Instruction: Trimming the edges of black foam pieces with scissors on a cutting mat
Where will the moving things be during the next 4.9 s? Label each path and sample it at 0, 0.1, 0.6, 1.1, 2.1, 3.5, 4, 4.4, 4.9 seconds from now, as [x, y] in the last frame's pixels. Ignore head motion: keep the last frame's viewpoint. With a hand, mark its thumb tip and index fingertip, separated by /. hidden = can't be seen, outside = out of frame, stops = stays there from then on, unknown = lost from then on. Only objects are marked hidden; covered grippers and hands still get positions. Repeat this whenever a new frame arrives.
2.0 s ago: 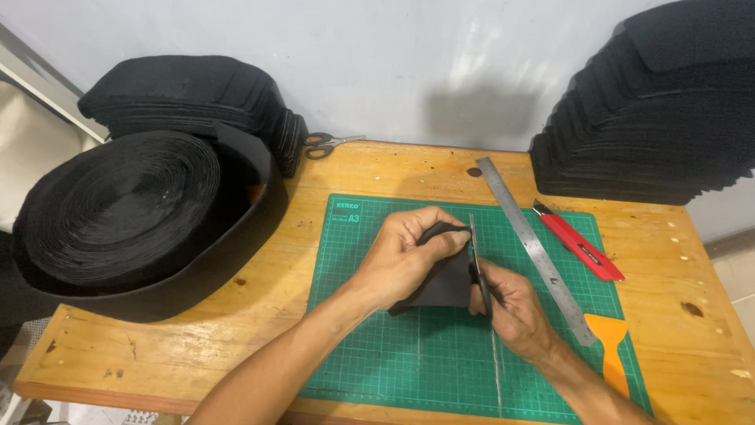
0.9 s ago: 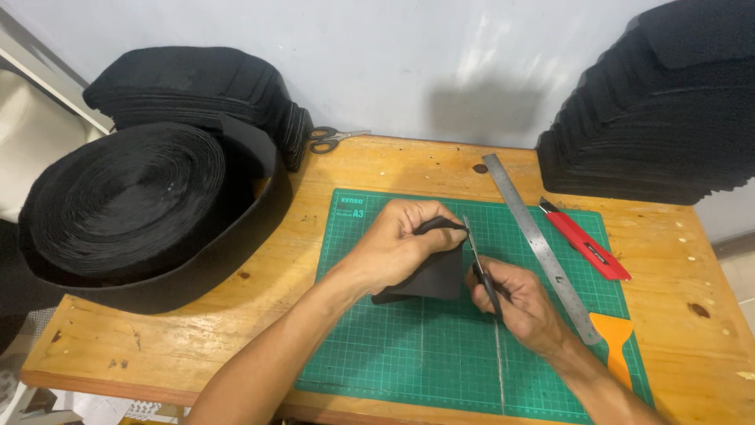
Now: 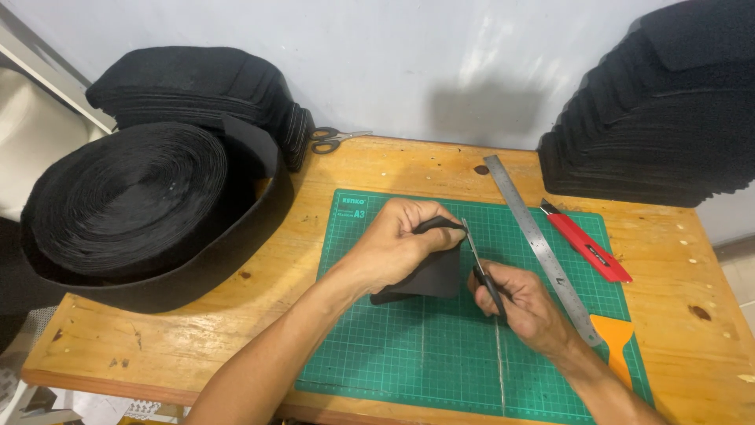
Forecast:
black rectangular foam piece: [431, 276] [431, 276] [428, 277] [423, 278] [426, 269] [445, 278] stops
black-handled scissors: [478, 260] [478, 260] [479, 262] [478, 265] [506, 251] [481, 259] stops
left hand: [462, 233]/[465, 240] [462, 233]/[467, 240] [461, 237]/[464, 243] [456, 239]/[457, 246] [456, 225]/[448, 234] [466, 227]/[464, 233] stops
right hand: [478, 289]/[482, 307] [478, 289]/[485, 307] [483, 296]/[492, 314] [477, 293]/[497, 310] [503, 277]/[499, 297] [480, 281]/[485, 303] [477, 274]/[482, 303] [474, 283]/[479, 300] [479, 276]/[482, 304]

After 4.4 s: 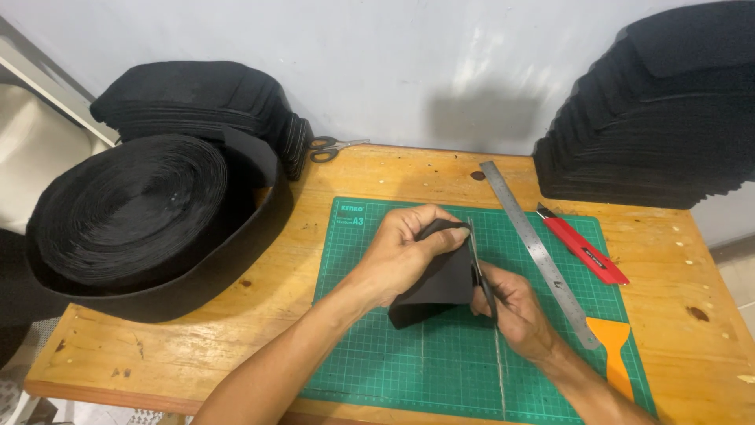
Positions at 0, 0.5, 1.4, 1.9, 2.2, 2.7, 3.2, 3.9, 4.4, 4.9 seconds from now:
black rectangular foam piece: [441, 283] [438, 282] [426, 279] [418, 282] [415, 283] [416, 282] [403, 286] [396, 290] [392, 292] [390, 292]
black-handled scissors: [478, 264] [476, 263] [477, 260] [472, 266] [471, 267] [473, 267] [469, 271] [469, 275] stops
left hand: [463, 231]/[463, 237] [460, 230]/[460, 236] [456, 229]/[455, 236] [451, 233]/[451, 240] [452, 234]/[451, 242] [455, 239]/[456, 245] [445, 244]/[447, 249] [441, 253]/[442, 256] [434, 254]/[441, 258] [432, 253]/[438, 259]
right hand: [471, 288]/[477, 304] [476, 281]/[480, 309] [478, 289]/[476, 306] [473, 293]/[477, 312] [471, 294]/[477, 312] [473, 297]/[482, 315] [472, 302]/[485, 318] [470, 306]/[486, 320] stops

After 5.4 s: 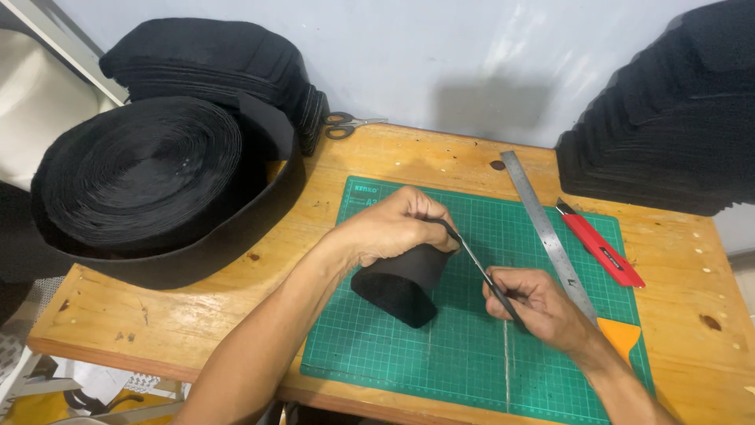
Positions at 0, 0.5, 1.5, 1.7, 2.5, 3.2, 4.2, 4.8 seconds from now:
black rectangular foam piece: [402, 277] [403, 278] [403, 275] [404, 275] [407, 273] [414, 273] [423, 271] [435, 268]
left hand: [453, 245]/[458, 249] [451, 243]/[458, 247] [455, 240]/[458, 246] [458, 237]/[459, 241] [460, 235]/[457, 241] [463, 234]/[466, 240] [469, 226]/[470, 234] [475, 223]/[472, 234]

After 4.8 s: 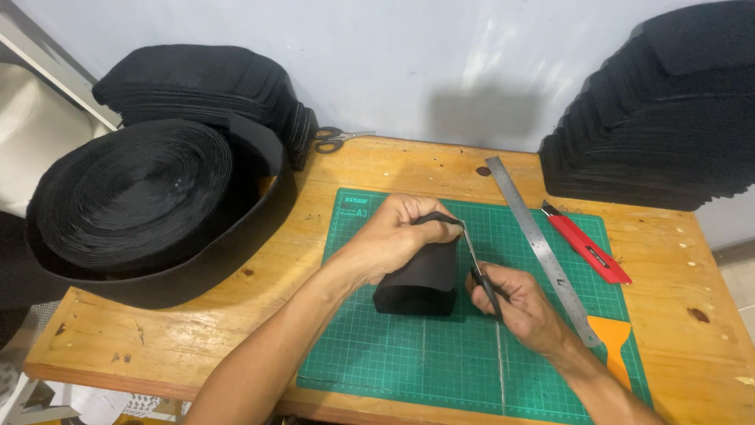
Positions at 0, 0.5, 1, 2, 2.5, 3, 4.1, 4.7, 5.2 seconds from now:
black rectangular foam piece: [422, 274] [428, 271] [435, 268] [449, 271] [449, 270] [446, 270] [437, 271] [419, 274] [408, 277]
left hand: [459, 228]/[456, 239] [460, 223]/[457, 234] [461, 215]/[453, 227] [467, 216]/[463, 230] [465, 215]/[462, 228] [467, 216]/[461, 229] [463, 220]/[465, 227] [457, 227]/[459, 235] [447, 239]/[454, 244]
right hand: [474, 290]/[482, 308] [477, 284]/[482, 304] [478, 278]/[485, 304] [476, 276]/[485, 300] [475, 273]/[485, 299] [480, 274]/[494, 300] [483, 283]/[480, 301] [480, 290]/[487, 305] [472, 296]/[497, 315]

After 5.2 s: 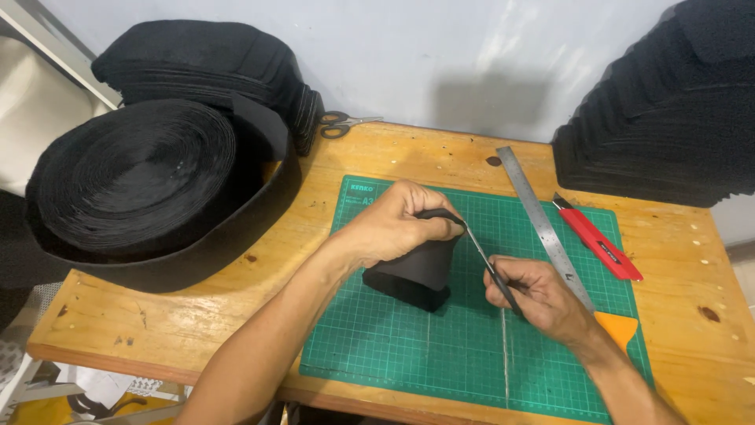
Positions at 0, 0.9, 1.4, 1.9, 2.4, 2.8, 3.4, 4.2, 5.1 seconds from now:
black rectangular foam piece: [415, 269] [411, 271] [406, 274] [403, 270] [406, 277] [403, 279] stops
black-handled scissors: [486, 261] [484, 264] [484, 266] [507, 246] [481, 266] stops
right hand: [480, 290]/[504, 310] [478, 294]/[503, 314] [477, 300]/[505, 315] [504, 276]/[514, 296] [479, 295]/[497, 309] [478, 298]/[498, 312] stops

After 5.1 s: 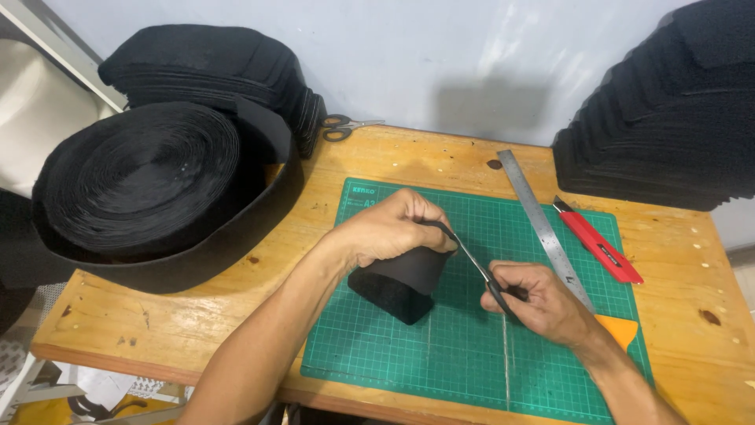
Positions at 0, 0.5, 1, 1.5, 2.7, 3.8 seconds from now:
black rectangular foam piece: [400, 277] [420, 253] [449, 253] [464, 261] [477, 279] [467, 229]
black-handled scissors: [483, 272] [539, 229] [506, 246] [497, 255] [569, 230] [550, 225]
left hand: [451, 244]/[456, 246] [448, 203]/[455, 209] [471, 205]/[461, 215] [478, 210]/[474, 225] [502, 242]/[484, 224] [373, 129]/[447, 174]
right hand: [477, 301]/[504, 314] [535, 249]/[522, 271] [500, 274]/[493, 285] [490, 272]/[491, 295] [532, 242]/[551, 219] [530, 247]/[565, 219]

